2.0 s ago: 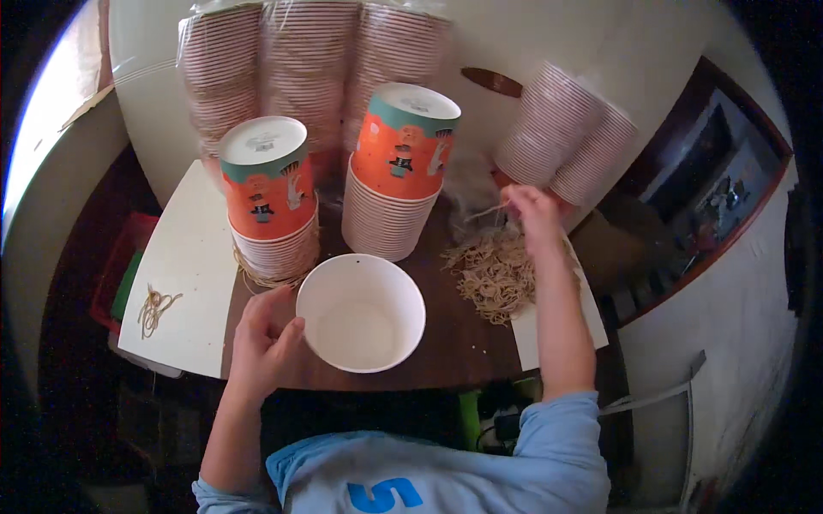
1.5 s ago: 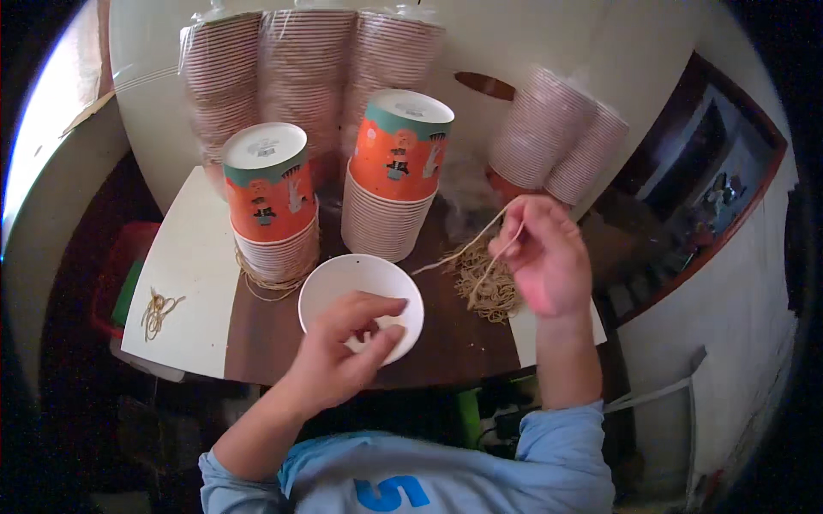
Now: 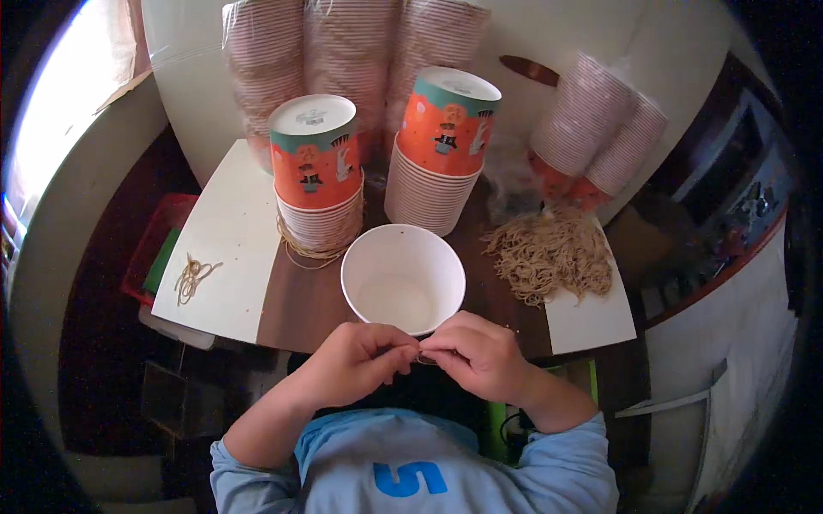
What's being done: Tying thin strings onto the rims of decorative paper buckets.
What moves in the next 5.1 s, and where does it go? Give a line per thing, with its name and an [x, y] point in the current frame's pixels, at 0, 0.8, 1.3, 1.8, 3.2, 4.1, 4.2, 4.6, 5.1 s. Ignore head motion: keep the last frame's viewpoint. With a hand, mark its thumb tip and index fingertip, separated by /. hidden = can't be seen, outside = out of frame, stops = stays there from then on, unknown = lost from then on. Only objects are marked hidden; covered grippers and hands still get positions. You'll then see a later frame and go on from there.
orange and teal paper bucket: [403, 279] [403, 279] [418, 287] [426, 305] [424, 306] [424, 292] [416, 284] [406, 274] [401, 270]
thin tan string: [423, 357] [431, 362] [437, 354] [470, 284] [460, 276] [380, 292] [384, 291] [356, 332] [365, 332]
left hand: [411, 354]/[420, 356] [413, 344]/[416, 327] [375, 266]/[382, 248] [359, 299]/[366, 295] [354, 304]/[357, 291] [355, 299]/[357, 300] [338, 297]/[344, 305] [352, 348]/[356, 356] [360, 359]/[358, 357]
right hand: [431, 357]/[426, 342] [436, 330]/[438, 321] [430, 270]/[432, 267] [384, 294]/[387, 296] [376, 291]/[381, 293] [384, 294]/[385, 282] [415, 301]/[418, 274] [380, 377]/[377, 360] [369, 353]/[371, 344]

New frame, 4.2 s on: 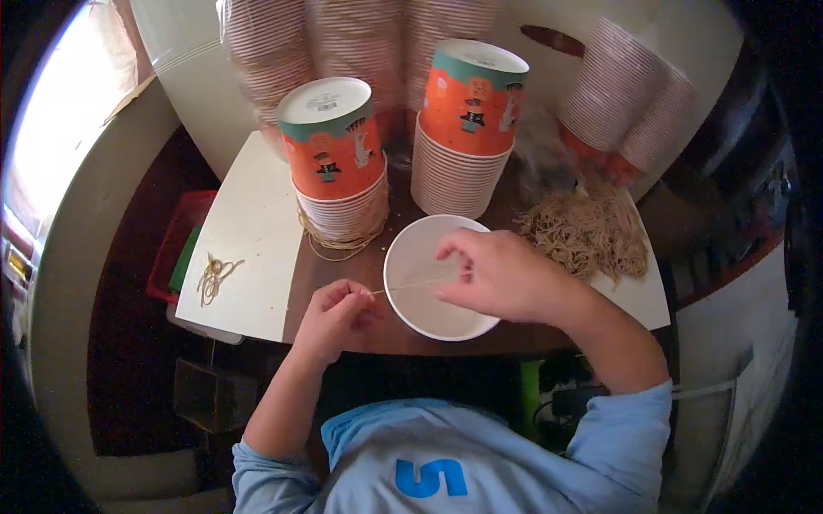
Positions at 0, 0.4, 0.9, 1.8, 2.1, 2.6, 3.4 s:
orange and teal paper bucket: [445, 278] [434, 267] [429, 262] [413, 257] [372, 255] [367, 258] [364, 259]
thin tan string: [411, 285] [383, 329] [392, 328] [386, 325] [386, 322] [387, 327] [389, 330]
left hand: [363, 292]/[370, 300] [379, 346]/[384, 355] [388, 357]/[386, 355] [385, 334]/[381, 327] [386, 332]/[387, 333] stops
right hand: [445, 296]/[448, 266] [409, 376]/[406, 358] [398, 351]/[400, 341] [406, 333]/[406, 326] [398, 325]/[390, 313] [394, 329]/[379, 323] [397, 329]/[388, 328]

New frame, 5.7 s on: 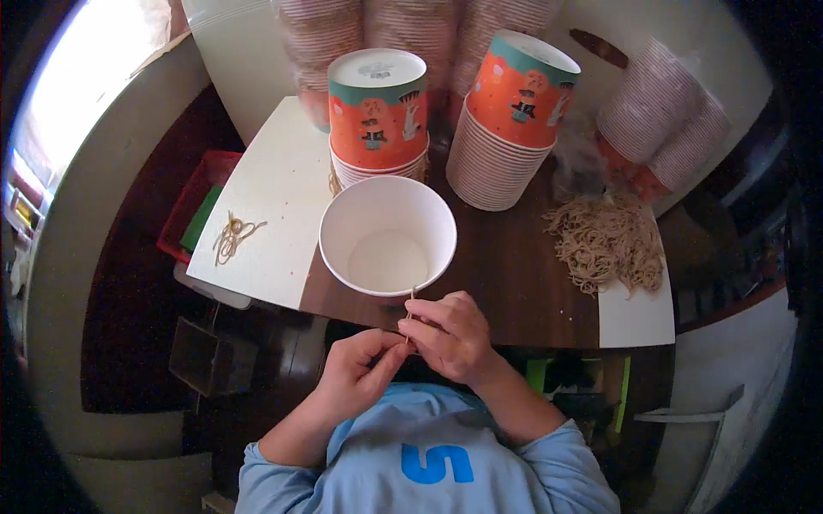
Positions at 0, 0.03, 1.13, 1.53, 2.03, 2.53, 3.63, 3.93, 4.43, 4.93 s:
orange and teal paper bucket: [387, 236] [387, 236] [467, 244] stops
thin tan string: [410, 315] [411, 314] [469, 294] [462, 317] [479, 324] [498, 308] [489, 316] [492, 288] stops
left hand: [403, 347]/[409, 348] [403, 349]/[408, 349] [403, 347]/[423, 314] [387, 334]/[411, 325] [403, 365]/[414, 366] [419, 342]/[433, 356] [429, 312]/[450, 274] [401, 233]/[415, 216] [392, 225]/[398, 214] [394, 227]/[402, 214]
right hand: [416, 324]/[411, 310] [415, 325]/[408, 314] [424, 386]/[427, 292] [463, 320]/[464, 325] [468, 360]/[480, 319] [438, 356]/[433, 336] [461, 273]/[462, 271] [439, 231]/[438, 230] [428, 226]/[429, 227] [423, 223]/[424, 223]

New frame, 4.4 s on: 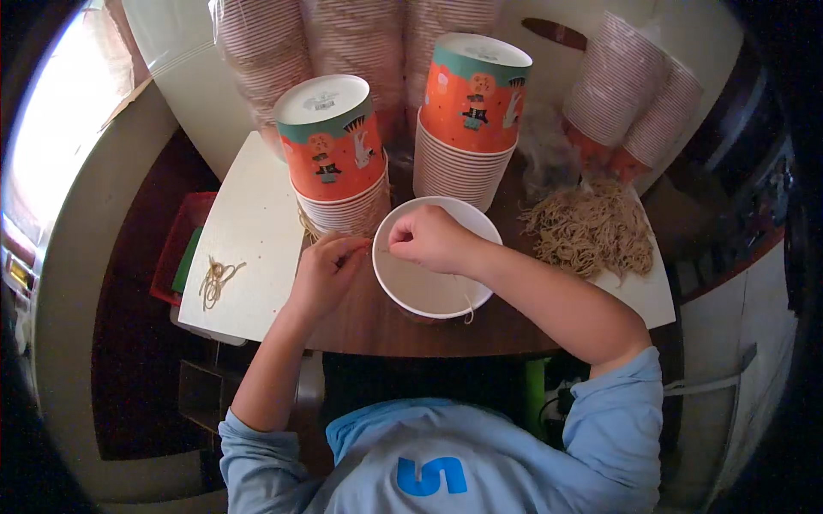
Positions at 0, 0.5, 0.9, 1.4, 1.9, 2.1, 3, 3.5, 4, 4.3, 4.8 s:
orange and teal paper bucket: [437, 258] [437, 258] [436, 262] [419, 283] [415, 289] [413, 288] [412, 295] [366, 289] stops
thin tan string: [468, 305] [469, 306] [473, 315] [374, 347] [456, 283] [406, 339] [381, 363] [375, 359] stops
left hand: [360, 253]/[365, 242] [362, 255]/[368, 241] [369, 269]/[374, 255] [362, 360]/[366, 357] [389, 361]/[394, 355] [396, 364]/[397, 357] [370, 371]/[365, 366] [379, 369]/[369, 365] [373, 366]/[365, 363] [379, 369]/[375, 361] [372, 365]/[368, 360]
right hand: [395, 250]/[397, 250] [390, 247]/[392, 246] [382, 257]/[385, 256] [440, 351]/[438, 320] [416, 375]/[421, 366] [391, 347]/[396, 338] [405, 385]/[408, 380] [395, 364]/[391, 356] [398, 350]/[385, 348] stops

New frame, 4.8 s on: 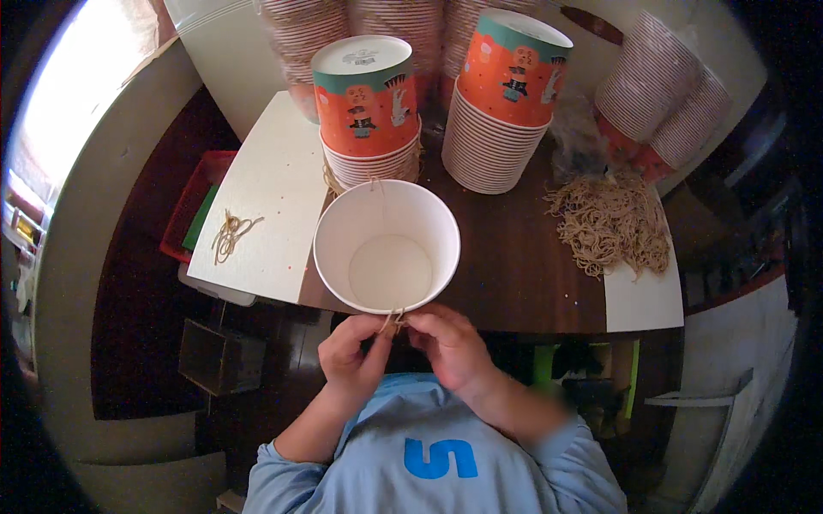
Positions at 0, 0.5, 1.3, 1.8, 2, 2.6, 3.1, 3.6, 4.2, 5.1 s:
orange and teal paper bucket: [387, 247] [384, 248] [390, 264] [402, 273] [412, 263] [306, 90] [367, 88] stops
orange and teal paper bucket: [514, 69] [514, 69] [514, 69] [514, 69] [514, 69] [514, 69] [514, 69] [514, 67] outside [458, 251]
thin tan string: [393, 321] [399, 321] [383, 322] [355, 305] [377, 333] [353, 227] hidden hidden hidden hidden
left hand: [390, 328]/[387, 323] [389, 333]/[393, 326] [410, 379]/[404, 377] [335, 332]/[346, 336] [377, 370]/[379, 368] [296, 182]/[274, 125] [364, 134]/[324, 105] [368, 205]/[329, 171] [367, 206]/[328, 174] [395, 245]/[404, 210]
right hand: [416, 315]/[405, 312] [428, 306]/[438, 303] [414, 339]/[413, 326] [420, 326]/[414, 310] [447, 233]/[459, 200] [445, 164]/[443, 70] [388, 116]/[421, 77] [520, 66]/[541, 39] unknown

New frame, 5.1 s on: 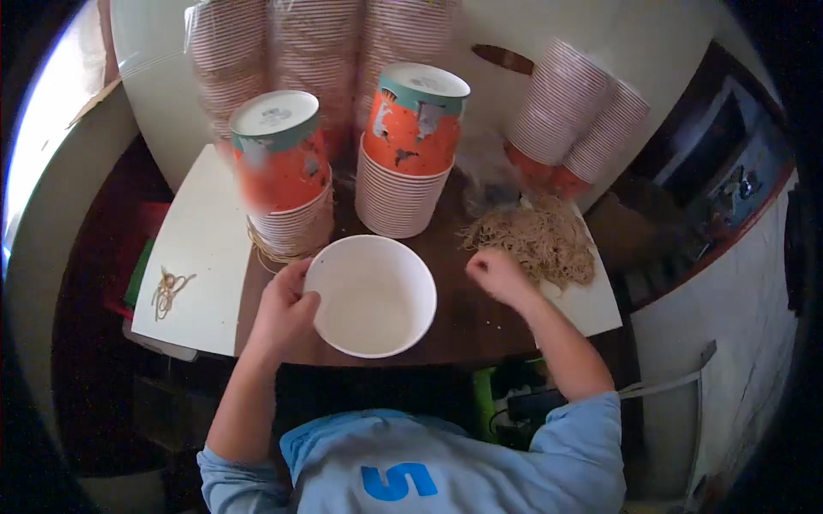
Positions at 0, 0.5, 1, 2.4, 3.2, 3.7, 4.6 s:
thin tan string: hidden hidden hidden [387, 330] [457, 303] [453, 302] hidden
left hand: [315, 295]/[320, 262] [320, 300]/[305, 271] [313, 320]/[297, 288] [375, 326]/[383, 328] [365, 344]/[380, 347] [363, 375]/[369, 361] [320, 263]/[327, 260]
right hand: [471, 273]/[470, 271] [495, 275]/[490, 262] [508, 242]/[508, 243] [396, 337]/[396, 324] [397, 353]/[392, 342] [390, 370]/[386, 361] [346, 269]/[349, 274]

